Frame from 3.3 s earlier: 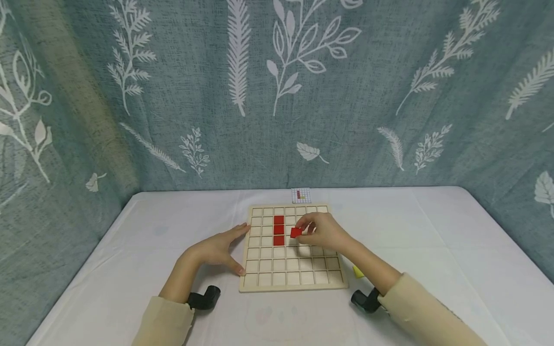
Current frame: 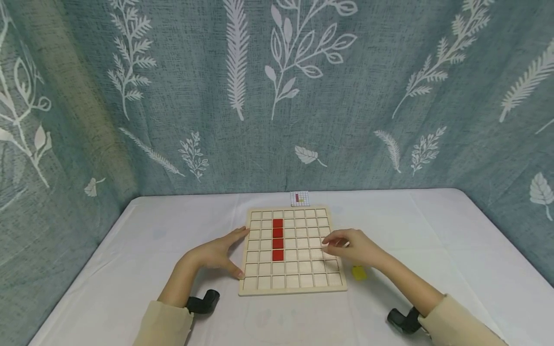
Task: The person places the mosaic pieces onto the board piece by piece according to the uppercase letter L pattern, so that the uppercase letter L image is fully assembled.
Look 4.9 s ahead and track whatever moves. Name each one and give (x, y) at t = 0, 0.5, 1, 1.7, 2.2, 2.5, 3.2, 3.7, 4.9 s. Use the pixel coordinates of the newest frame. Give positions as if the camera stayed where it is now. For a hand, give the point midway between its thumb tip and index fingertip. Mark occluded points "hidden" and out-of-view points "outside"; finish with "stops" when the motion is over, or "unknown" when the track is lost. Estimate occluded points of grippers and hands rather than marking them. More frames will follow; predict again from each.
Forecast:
yellow square tile: (358, 260) (358, 260) (358, 260) (358, 260) (358, 260) (362, 258) (361, 258) (361, 258) (348, 248)
right hand: (312, 245) (339, 240) (342, 247) (345, 256) (345, 257) (348, 257) (347, 256) (347, 257) (334, 248)

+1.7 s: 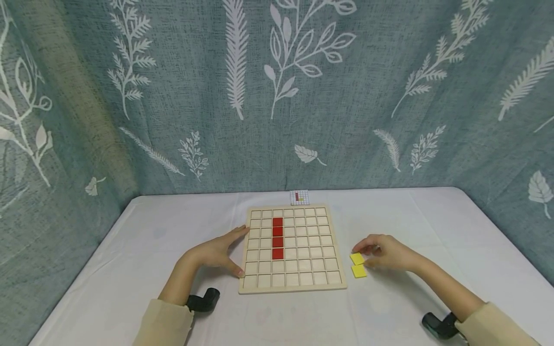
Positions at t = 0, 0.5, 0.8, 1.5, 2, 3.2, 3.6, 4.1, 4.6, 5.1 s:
yellow square tile: (357, 259) (357, 258) (361, 257) (360, 256) (361, 256) (348, 247) (330, 244) (301, 245) (292, 253) (289, 253)
right hand: (344, 255) (345, 256) (348, 255) (346, 255) (346, 255) (333, 247) (316, 244) (289, 245) (281, 250) (278, 252)

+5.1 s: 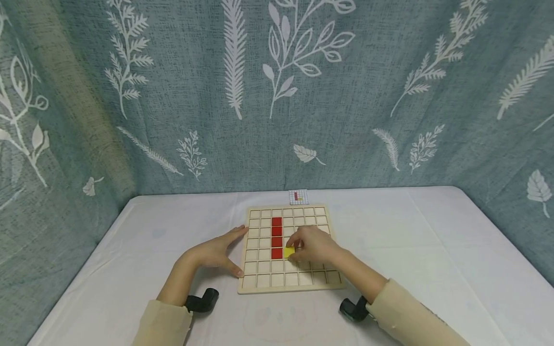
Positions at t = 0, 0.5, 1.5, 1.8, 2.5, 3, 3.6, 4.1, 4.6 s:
yellow square tile: (356, 271) (356, 271) (356, 271) (356, 271) (358, 269) (356, 267) (356, 255) (340, 249) (313, 250)
right hand: (278, 251) (284, 245) (334, 251) (337, 256) (343, 267) (342, 266) (342, 255) (326, 249) (301, 250)

